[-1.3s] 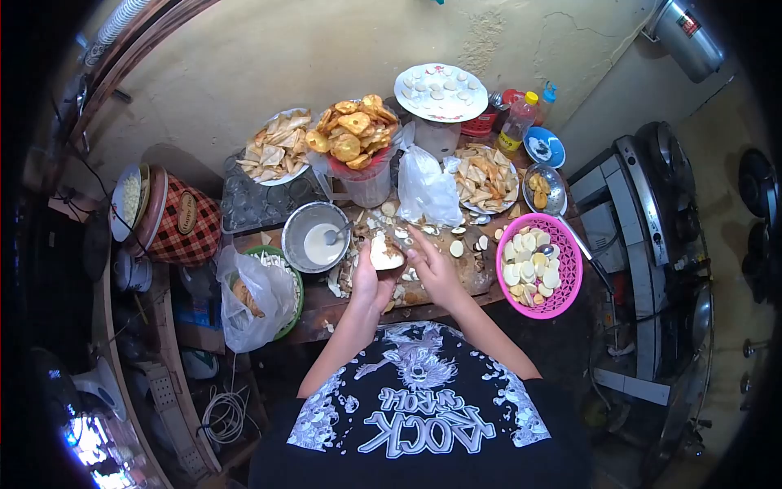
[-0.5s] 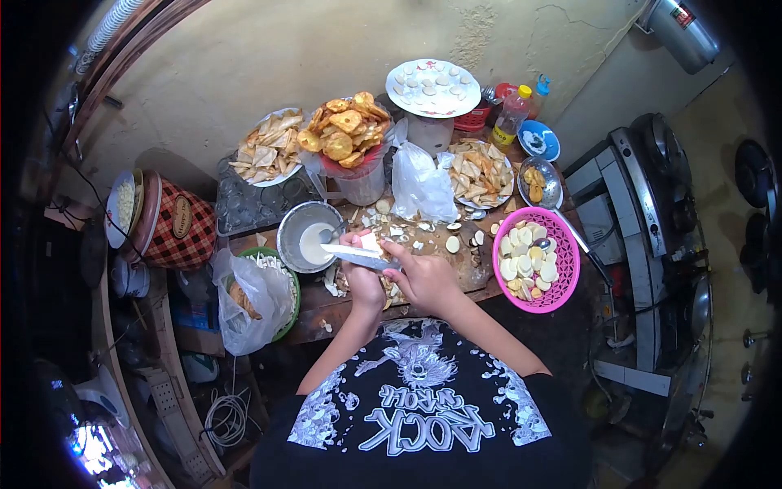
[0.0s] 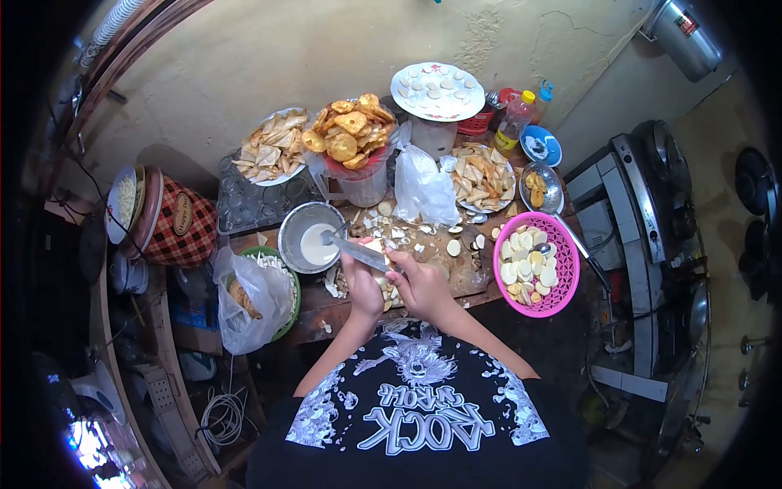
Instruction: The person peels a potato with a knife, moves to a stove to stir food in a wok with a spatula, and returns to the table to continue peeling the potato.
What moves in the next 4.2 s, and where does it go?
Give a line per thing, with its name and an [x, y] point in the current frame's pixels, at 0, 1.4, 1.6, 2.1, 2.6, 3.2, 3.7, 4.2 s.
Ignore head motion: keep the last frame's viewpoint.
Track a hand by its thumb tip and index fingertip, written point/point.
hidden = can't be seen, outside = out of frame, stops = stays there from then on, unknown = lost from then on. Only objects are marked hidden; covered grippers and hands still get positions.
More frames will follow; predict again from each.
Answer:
partly peeled potato: [371, 251] [384, 273] [385, 272] [384, 254] [385, 264] [381, 264] [374, 259] [370, 253]
kitchen knife: [367, 256] [381, 259] [383, 254] [385, 264] [383, 262] [404, 224] [370, 283] [364, 269]
left hand: [357, 249]/[367, 245] [368, 246]/[376, 250] [366, 246]/[377, 248] [364, 239]/[381, 236] [367, 246]/[378, 244] [363, 242]/[382, 240] [359, 240]/[377, 239] [353, 241]/[365, 240]
right hand: [389, 273]/[389, 251] [400, 274]/[393, 242] [400, 270]/[393, 243] [404, 277]/[402, 233] [400, 278]/[396, 241] [417, 239]/[398, 251] [397, 292]/[387, 252] [388, 282]/[380, 257]

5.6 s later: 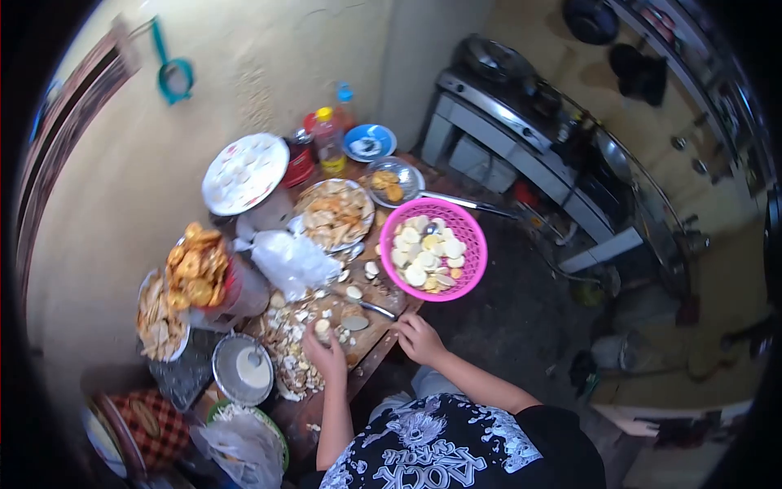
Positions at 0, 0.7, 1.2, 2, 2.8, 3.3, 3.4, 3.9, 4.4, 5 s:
metal spatula with wooden handle: hidden [640, 207] [640, 207] [636, 201] [631, 181] [621, 170] [623, 170] [617, 150] [613, 151] [622, 173]
left hand: [329, 333]/[312, 324] [578, 270]/[578, 262] [523, 263]/[518, 262] [553, 248]/[548, 246] [554, 229]/[550, 229] [554, 228]/[547, 229] stops
right hand: [402, 336]/[394, 326] [563, 374]/[561, 373] [594, 315]/[591, 317] [649, 229]/[654, 225] [645, 206]/[647, 203] [639, 191]/[640, 185] [639, 189]/[641, 184] [636, 167]/[636, 162] [635, 169]/[636, 162] [643, 188]/[644, 183]

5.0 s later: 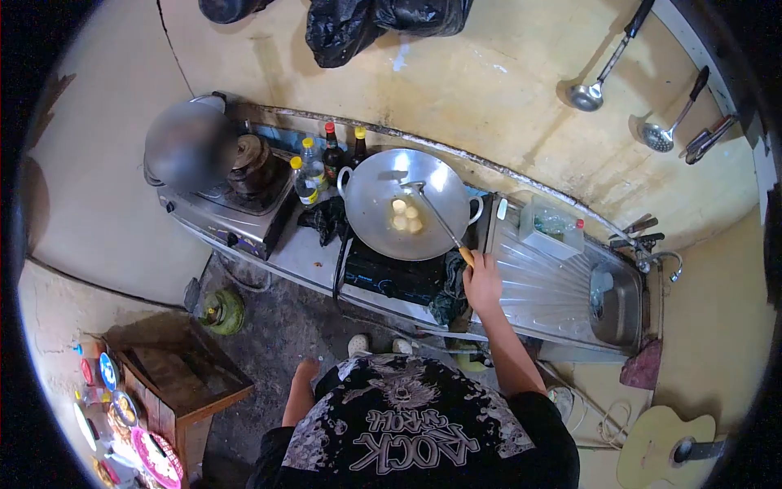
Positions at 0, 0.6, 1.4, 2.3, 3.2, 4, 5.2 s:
metal spatula with wooden handle: [439, 218] [426, 230] [449, 236] hidden hidden hidden hidden
left hand: [322, 360]/[317, 359] [324, 331]/[321, 332] [259, 399]/[261, 395] outside outside/[146, 487] unknown
right hand: [469, 268]/[475, 252] [450, 283]/[463, 265] [416, 440]/[422, 437] outside [155, 488]/[154, 483] unknown

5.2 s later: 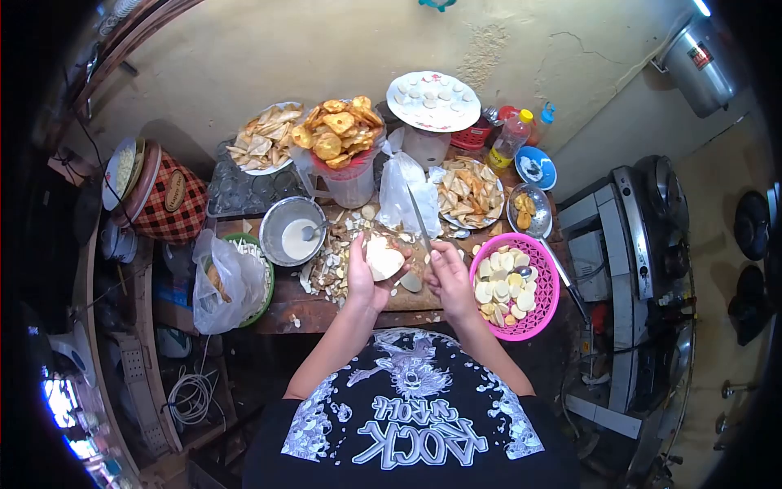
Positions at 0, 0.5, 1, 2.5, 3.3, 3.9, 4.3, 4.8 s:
partly peeled potato: [384, 259] [384, 252] [379, 262] [369, 268] [378, 271] [376, 264] stops
kitchen knife: [422, 226] [385, 264] [369, 284] [359, 260] [377, 253] [369, 284] [370, 288] [372, 274]
left hand: [360, 236]/[387, 236] [364, 238]/[385, 237] [362, 242]/[382, 239] [341, 255]/[348, 239] [360, 244]/[370, 239] [362, 246]/[375, 243] [362, 249]/[374, 246] [365, 252]/[369, 253]
right hand: [431, 255]/[425, 248] [410, 280]/[414, 246] [401, 296]/[395, 259] [383, 288]/[386, 250] [399, 278]/[396, 257] [401, 297]/[397, 253] [403, 302]/[395, 260] [399, 293]/[391, 262]

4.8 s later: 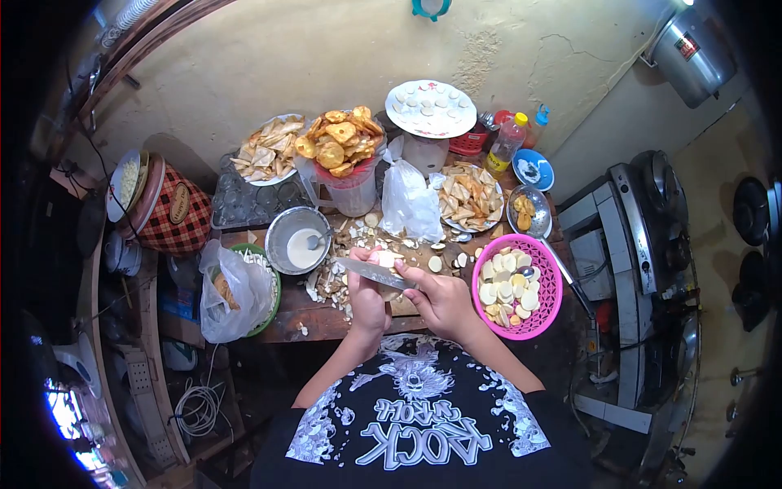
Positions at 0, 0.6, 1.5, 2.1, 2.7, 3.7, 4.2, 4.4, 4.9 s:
kitchen knife: [380, 274] [425, 260] [406, 232] [390, 274] [383, 277] [373, 272] [382, 257] [385, 254] [416, 238]
left hand: [372, 254]/[375, 256] [363, 252]/[373, 249] [360, 254]/[380, 249] [364, 253]/[388, 254] [359, 251]/[378, 242] [343, 271]/[354, 255] [355, 269]/[358, 251] [356, 266]/[361, 250] [349, 250]/[375, 242]
right hand: [406, 292]/[397, 262] [420, 270]/[421, 239] [416, 264]/[408, 242] [417, 287]/[407, 250] [407, 294]/[408, 261] [390, 298]/[394, 258] [398, 284]/[397, 257] [399, 279]/[396, 263] [428, 257]/[424, 251]

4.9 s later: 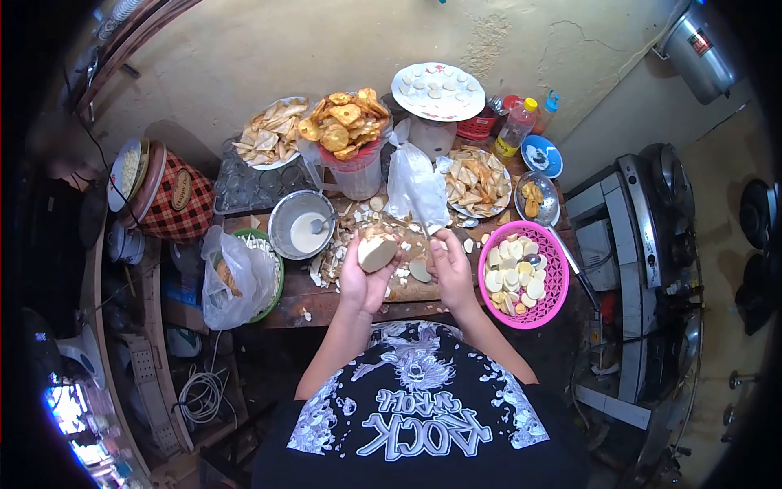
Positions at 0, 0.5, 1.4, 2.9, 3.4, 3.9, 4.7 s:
kitchen knife: [423, 224] [380, 270] [389, 238] [368, 258] [367, 256] [408, 225] [393, 260]
left hand: [353, 235]/[380, 227] [361, 237]/[385, 234] [351, 235]/[370, 230] [359, 245]/[364, 236] [361, 244]/[368, 240] [356, 242]/[380, 239] [353, 234]/[375, 240]
right hand: [434, 243]/[430, 236] [409, 284]/[399, 246] [407, 265]/[395, 255] [390, 277]/[387, 238] [392, 272]/[384, 241] [424, 243]/[398, 242] [416, 275]/[410, 236]

